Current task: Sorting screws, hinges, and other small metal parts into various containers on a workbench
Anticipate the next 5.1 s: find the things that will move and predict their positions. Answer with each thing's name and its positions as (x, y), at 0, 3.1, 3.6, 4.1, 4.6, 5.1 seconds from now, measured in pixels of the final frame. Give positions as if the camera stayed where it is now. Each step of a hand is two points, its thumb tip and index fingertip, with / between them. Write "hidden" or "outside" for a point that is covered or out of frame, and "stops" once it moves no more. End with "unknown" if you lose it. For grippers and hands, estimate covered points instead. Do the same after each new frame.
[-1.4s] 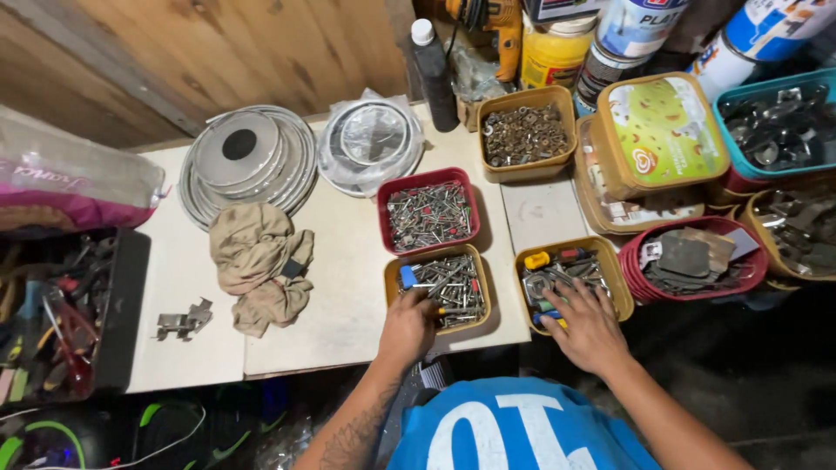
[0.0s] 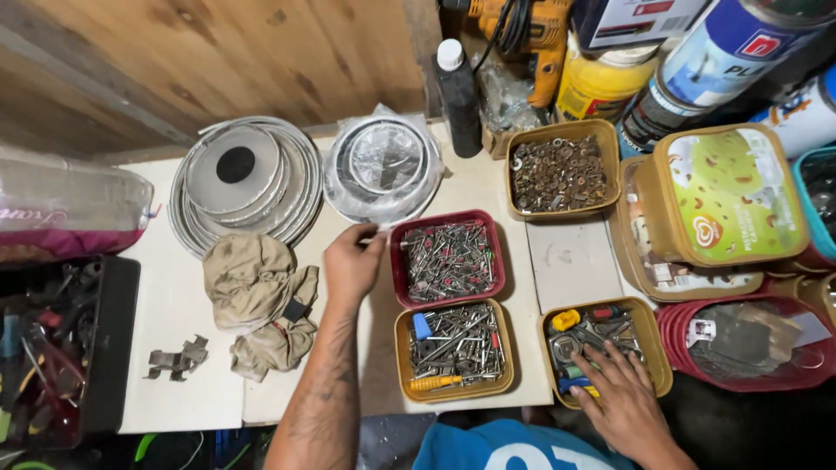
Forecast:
right hand: (575, 391)/(572, 353) (761, 386)/(769, 379) (699, 347)/(709, 319) (702, 335)/(696, 331) (681, 324)/(692, 329) (686, 313)/(685, 312)

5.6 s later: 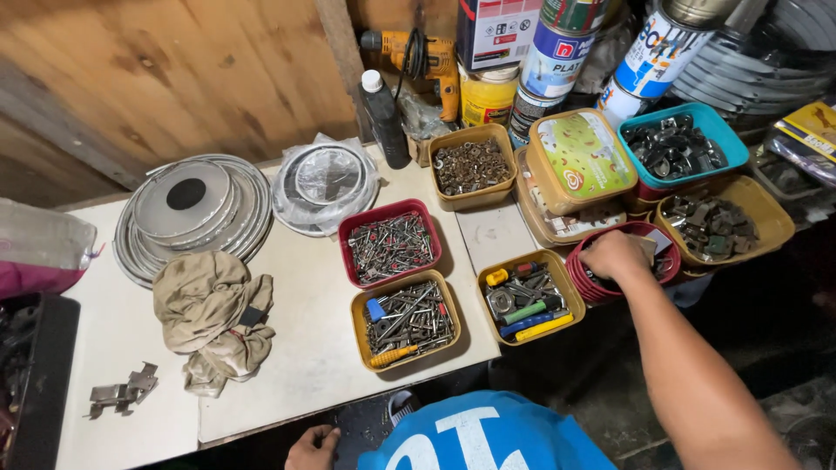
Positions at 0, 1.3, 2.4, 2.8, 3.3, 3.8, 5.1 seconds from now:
left hand: (338, 430)/(332, 429) (327, 403)/(324, 402) (345, 424)/(346, 424) (380, 342)/(362, 317) (421, 349)/(422, 302) (425, 349)/(415, 298) (399, 319)/(402, 298)
right hand: (576, 252)/(590, 256) (602, 263)/(618, 240) (479, 328)/(477, 315) (498, 354)/(487, 332) (503, 359)/(491, 337) (502, 357)/(488, 334) (500, 351)/(486, 331)

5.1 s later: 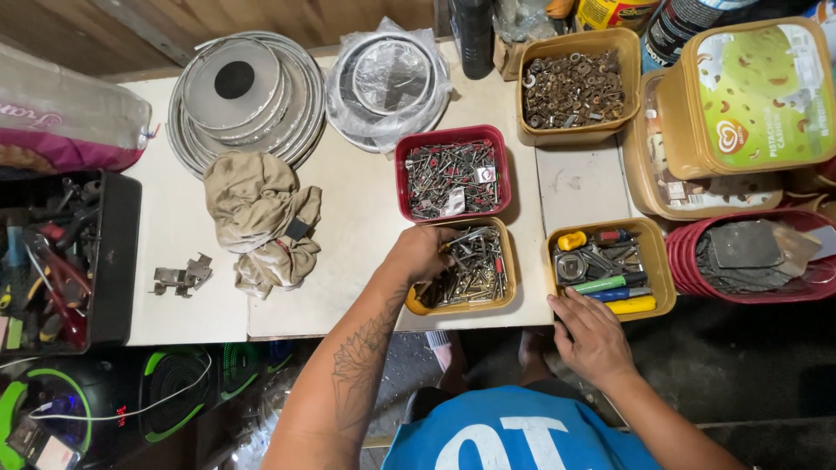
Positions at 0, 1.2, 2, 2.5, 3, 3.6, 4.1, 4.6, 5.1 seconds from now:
beige cloth rag: (260, 219) (260, 219) (260, 219) (260, 219) (266, 229) (376, 301) (415, 257) (435, 223) (410, 228)
left hand: (450, 262)/(456, 238) (483, 293)/(463, 273) (511, 333)/(500, 290) (517, 333)/(487, 259) (344, 281)/(311, 265) (339, 272)/(349, 258) (389, 251)/(334, 191) (454, 260)/(401, 187) (406, 222)/(417, 215)
right hand: (557, 322)/(548, 299) (561, 326)/(550, 297) (558, 328)/(551, 301) (543, 328)/(553, 281) (563, 332)/(575, 273) (462, 301)/(453, 252) (428, 212)/(419, 220) (452, 182)/(449, 199) (402, 181)/(396, 191)

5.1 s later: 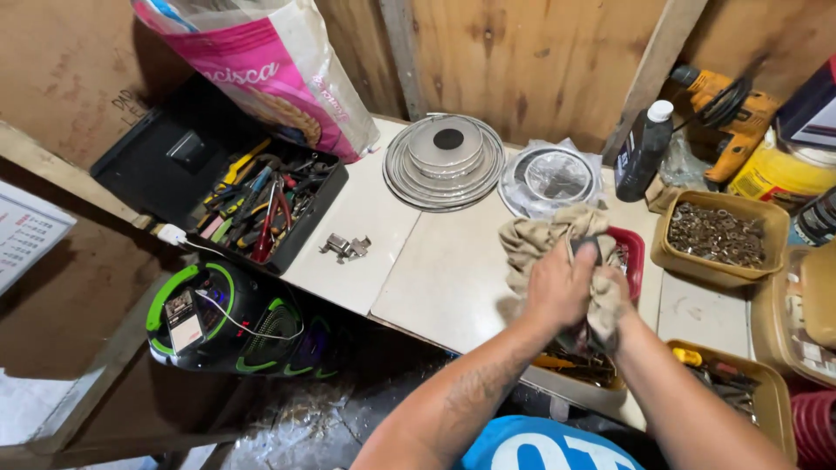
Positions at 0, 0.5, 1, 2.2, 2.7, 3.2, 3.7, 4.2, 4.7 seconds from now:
beige cloth rag: (572, 268) (561, 277) (476, 260) (511, 264) stops
red tub of rivets: (624, 261) (624, 261) (624, 261) (624, 261) (624, 261) (608, 264) (728, 303) (720, 307) (720, 307)
tan tub of long screws with blue and orange tools: (577, 366) (577, 366) (577, 366) (582, 340) (595, 344) (595, 344) (595, 344) (593, 343) (579, 338)
left hand: (598, 248)/(589, 257) (554, 268)/(544, 248) (469, 273)/(458, 246) (529, 348)/(524, 357) (536, 317)/(527, 321) (560, 270)/(557, 257) (707, 327)/(691, 308) (563, 310)/(544, 287) (518, 325)/(511, 332)
right hand: (566, 240)/(554, 247) (563, 260)/(564, 251) (611, 401)/(608, 394) (729, 429)/(702, 436) (713, 432)/(698, 437) (702, 443)/(692, 452) (717, 439)/(693, 443) (694, 425)/(689, 428) (739, 461)/(723, 461)

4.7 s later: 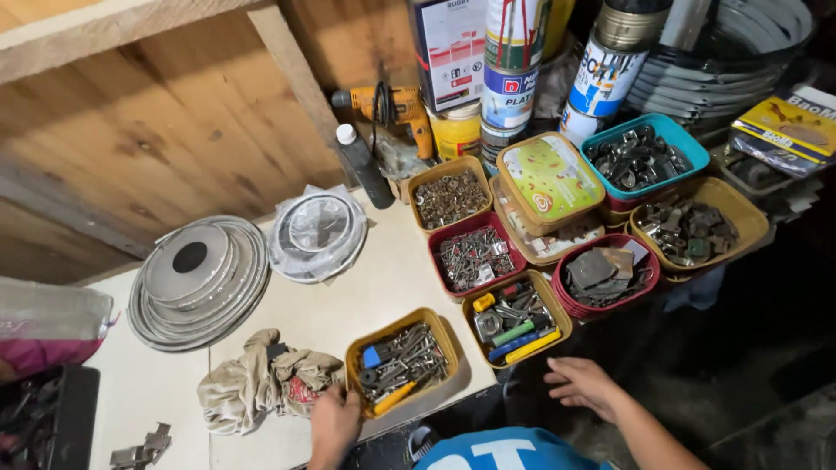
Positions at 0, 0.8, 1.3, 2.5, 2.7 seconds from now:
beige cloth rag: (265, 381) (265, 381) (265, 381) (297, 377) (370, 370)
tan tub of long screws with blue and orange tools: (401, 363) (463, 259) (471, 253) (466, 259) (466, 259)
left hand: (353, 391)/(354, 399) (417, 288)/(422, 292) (432, 273)/(427, 284) (320, 365)/(318, 356) (381, 358)/(374, 321)
right hand: (550, 360)/(549, 362) (548, 363)/(544, 364) (555, 370)/(552, 373) (476, 400)/(485, 406) (437, 334)/(438, 327)

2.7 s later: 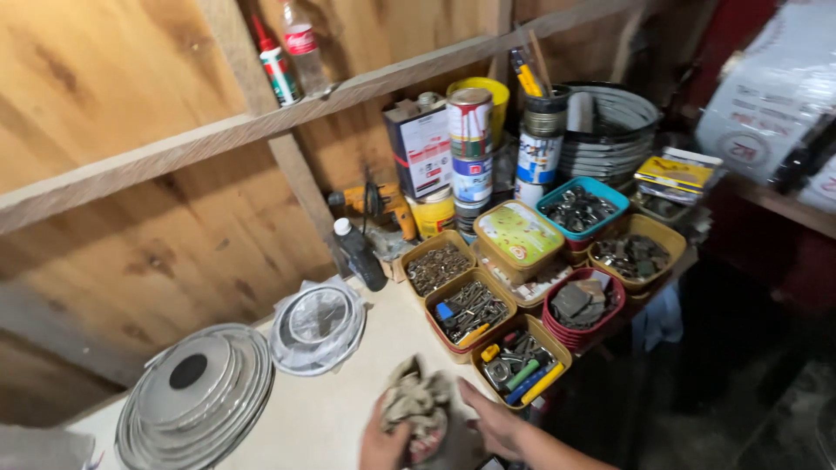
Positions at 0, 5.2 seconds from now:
right hand: (461, 381)/(457, 382) (504, 353)/(495, 352)

